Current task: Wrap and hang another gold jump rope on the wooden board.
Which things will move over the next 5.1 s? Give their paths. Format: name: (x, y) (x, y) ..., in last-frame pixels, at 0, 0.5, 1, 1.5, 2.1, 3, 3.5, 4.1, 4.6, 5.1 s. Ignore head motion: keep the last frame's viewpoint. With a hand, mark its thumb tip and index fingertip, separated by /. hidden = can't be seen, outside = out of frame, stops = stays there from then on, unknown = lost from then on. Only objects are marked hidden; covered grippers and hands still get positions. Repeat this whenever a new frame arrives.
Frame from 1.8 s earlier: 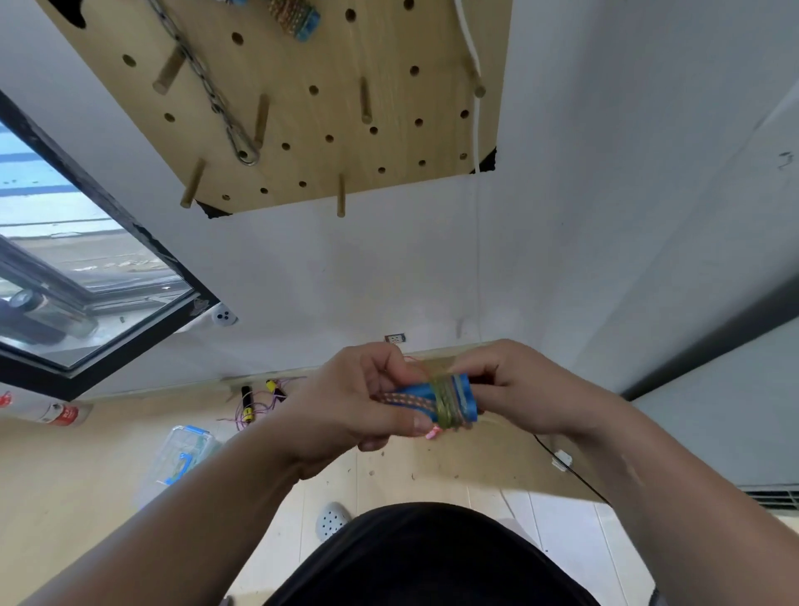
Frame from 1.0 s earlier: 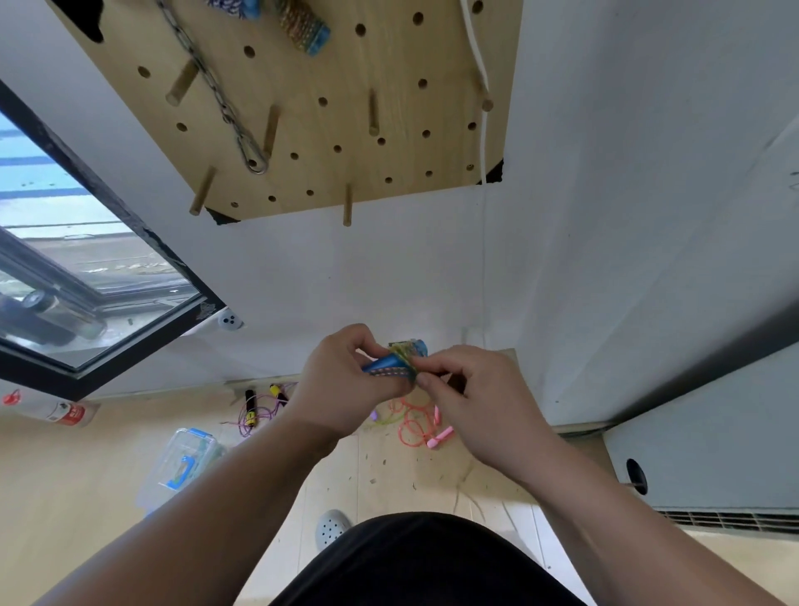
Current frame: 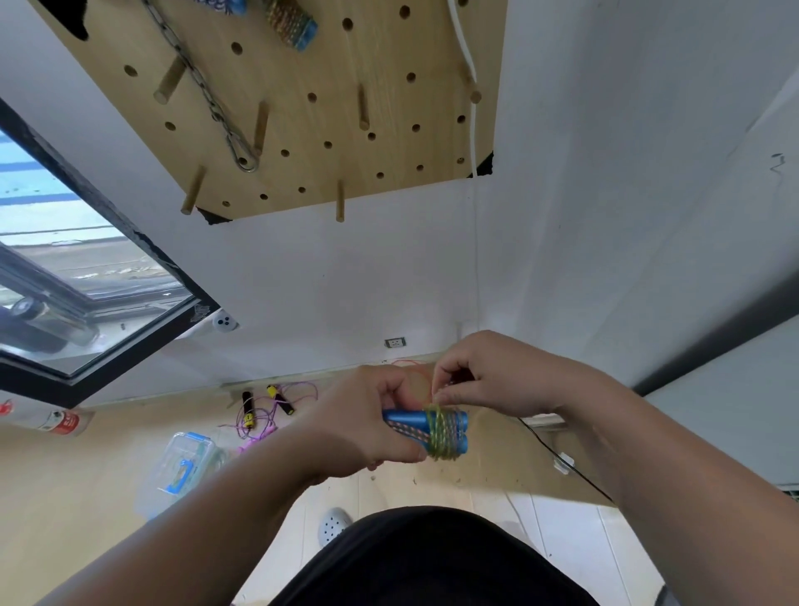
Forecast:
gold jump rope with blue handles: (433, 429) (392, 373) (417, 349) (436, 378) (393, 389) (436, 352) (444, 447) (403, 379) (438, 386) (418, 337)
left hand: (421, 451)/(410, 420) (405, 396)/(382, 377) (410, 382)/(392, 360) (415, 410)/(404, 377) (400, 399)/(386, 386) (415, 363)/(417, 358) (427, 446)/(422, 430) (400, 384)/(391, 373) (421, 387)/(417, 381) (403, 348)/(394, 343)
right hand: (435, 397)/(440, 399) (413, 364)/(396, 370) (438, 377)/(419, 352) (441, 392)/(442, 413) (398, 363)/(408, 383) (443, 386)/(439, 382) (450, 417)/(463, 426) (423, 371)/(406, 383) (468, 340)/(454, 348) (426, 351)/(423, 353)

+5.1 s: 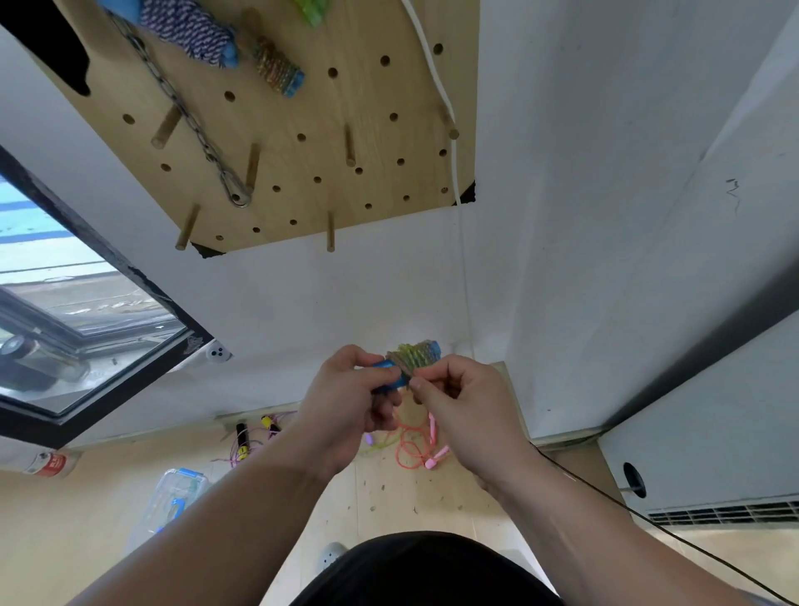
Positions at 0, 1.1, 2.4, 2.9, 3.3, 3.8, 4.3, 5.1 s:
gold jump rope with blue handles: (407, 362) (453, 461) (407, 387) (373, 435) (320, 435) (193, 431) (164, 470) (151, 446)
left hand: (394, 373)/(384, 369) (418, 446)/(422, 438) (389, 378)/(420, 382) (371, 388)/(397, 403) (336, 399)/(351, 404) (200, 399)/(225, 411) (189, 416)/(209, 451) (174, 434)/(172, 454)
right hand: (415, 376)/(412, 378) (455, 429)/(450, 433) (409, 398)/(406, 382) (398, 397)/(400, 397) (342, 390)/(335, 393) (241, 390)/(218, 388) (188, 424)/(170, 425) (161, 419)/(161, 424)

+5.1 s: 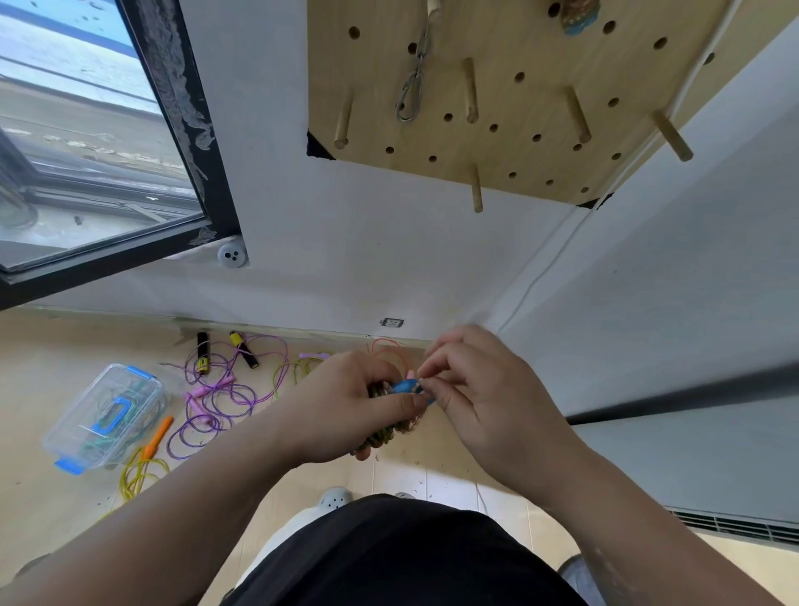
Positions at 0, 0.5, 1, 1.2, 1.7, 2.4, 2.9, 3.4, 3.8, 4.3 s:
gold jump rope with blue handles: (395, 402) (388, 409) (401, 397) (405, 401) (408, 385) (401, 403) (410, 416) (423, 416) (435, 431) (437, 409)
left hand: (422, 395)/(404, 413) (410, 433)/(392, 433) (435, 414)/(401, 422) (427, 427)/(411, 428) (443, 396)/(419, 412) (417, 404)/(407, 418) (415, 414)/(412, 420) (444, 398)/(420, 419) (431, 385)/(411, 417) (426, 372)/(455, 384)
right hand: (427, 378)/(423, 383) (427, 411)/(423, 412) (446, 396)/(441, 399) (452, 401)/(452, 404) (459, 380)/(452, 383) (436, 388)/(433, 391) (438, 410)/(436, 400) (445, 408)/(454, 404) (443, 399)/(439, 391) (445, 375)/(446, 374)

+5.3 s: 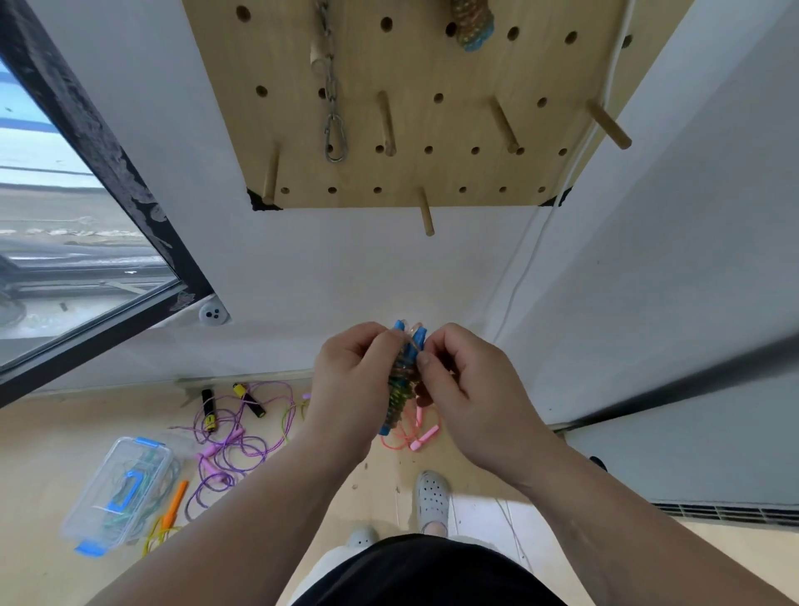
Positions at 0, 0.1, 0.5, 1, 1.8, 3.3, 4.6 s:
gold jump rope with blue handles: (401, 379) (406, 357) (423, 310) (382, 244) (326, 125) (321, 88) (312, 139)
left hand: (396, 331)/(396, 362) (401, 309)/(396, 345) (397, 266)/(403, 299) (348, 214)/(367, 224) (315, 106)/(314, 92) (297, 53)/(286, 68) (294, 79)/(318, 109)
right hand: (421, 349)/(424, 373) (424, 328)/(428, 351) (428, 295)/(430, 297) (378, 222)/(384, 224) (328, 84)/(325, 90) (325, 26)/(325, 51) (321, 71)/(320, 71)

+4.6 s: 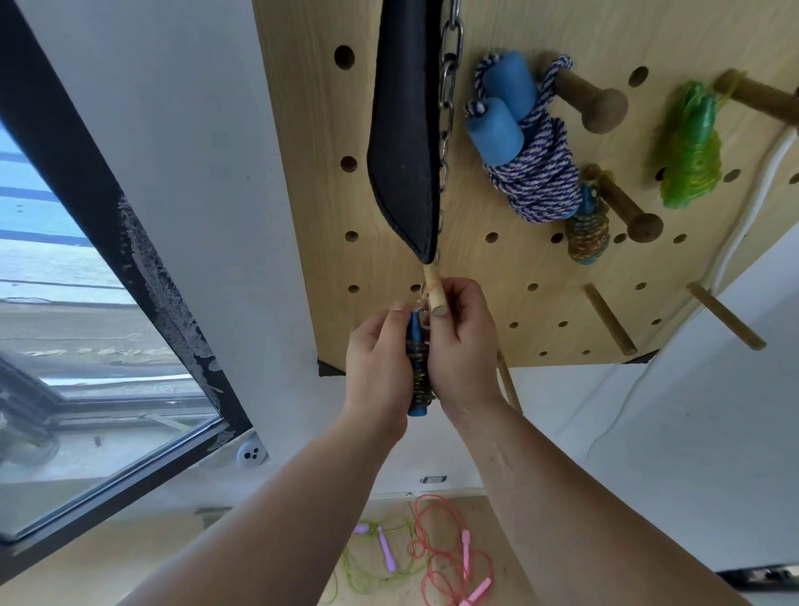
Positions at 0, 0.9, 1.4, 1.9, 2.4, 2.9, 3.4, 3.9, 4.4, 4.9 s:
gold jump rope with blue handles: (418, 364) (393, 520) (481, 557) outside outside outside outside outside outside outside
left hand: (402, 304)/(424, 330) (397, 472)/(382, 502) (476, 489)/(472, 528) (621, 548)/(597, 594) (682, 579)/(681, 590) outside outside outside outside outside
right hand: (430, 293)/(429, 294) (466, 476)/(476, 465) (519, 605)/(492, 458) outside outside outside outside outside outside outside

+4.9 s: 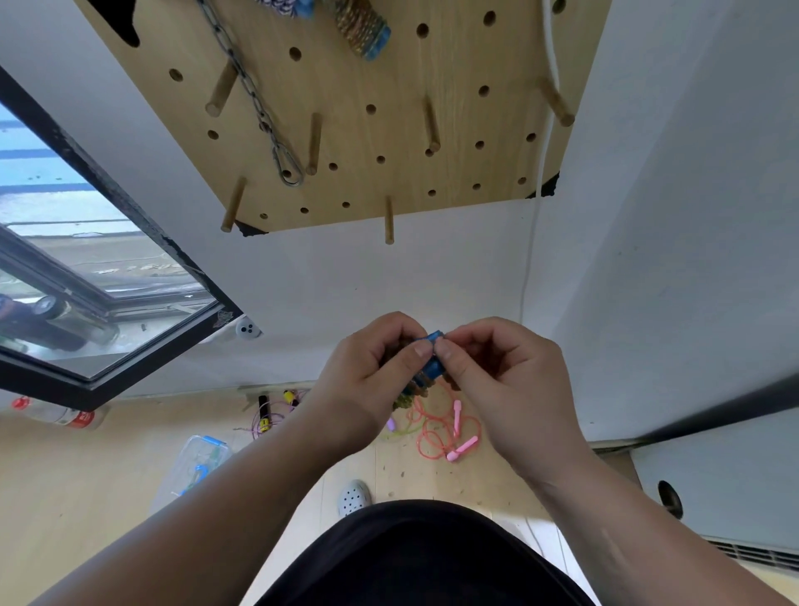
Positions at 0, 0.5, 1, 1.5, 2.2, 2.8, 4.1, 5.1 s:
gold jump rope with blue handles: (422, 372) (420, 361) (427, 365) (425, 358) (400, 360) (356, 332) (221, 165) (227, 150)
left hand: (428, 341)/(433, 357) (411, 324)/(418, 356) (417, 328)/(442, 345) (417, 320)/(423, 336) (426, 339)/(409, 335) (354, 293)/(366, 292) (209, 137)/(208, 131) (207, 117)/(214, 115)
right hand: (440, 347)/(443, 346) (412, 357)/(423, 352) (446, 345)/(439, 358) (424, 345)/(432, 358) (412, 303)/(422, 340) (378, 295)/(368, 312) (214, 136)/(208, 138) (233, 103)/(228, 110)

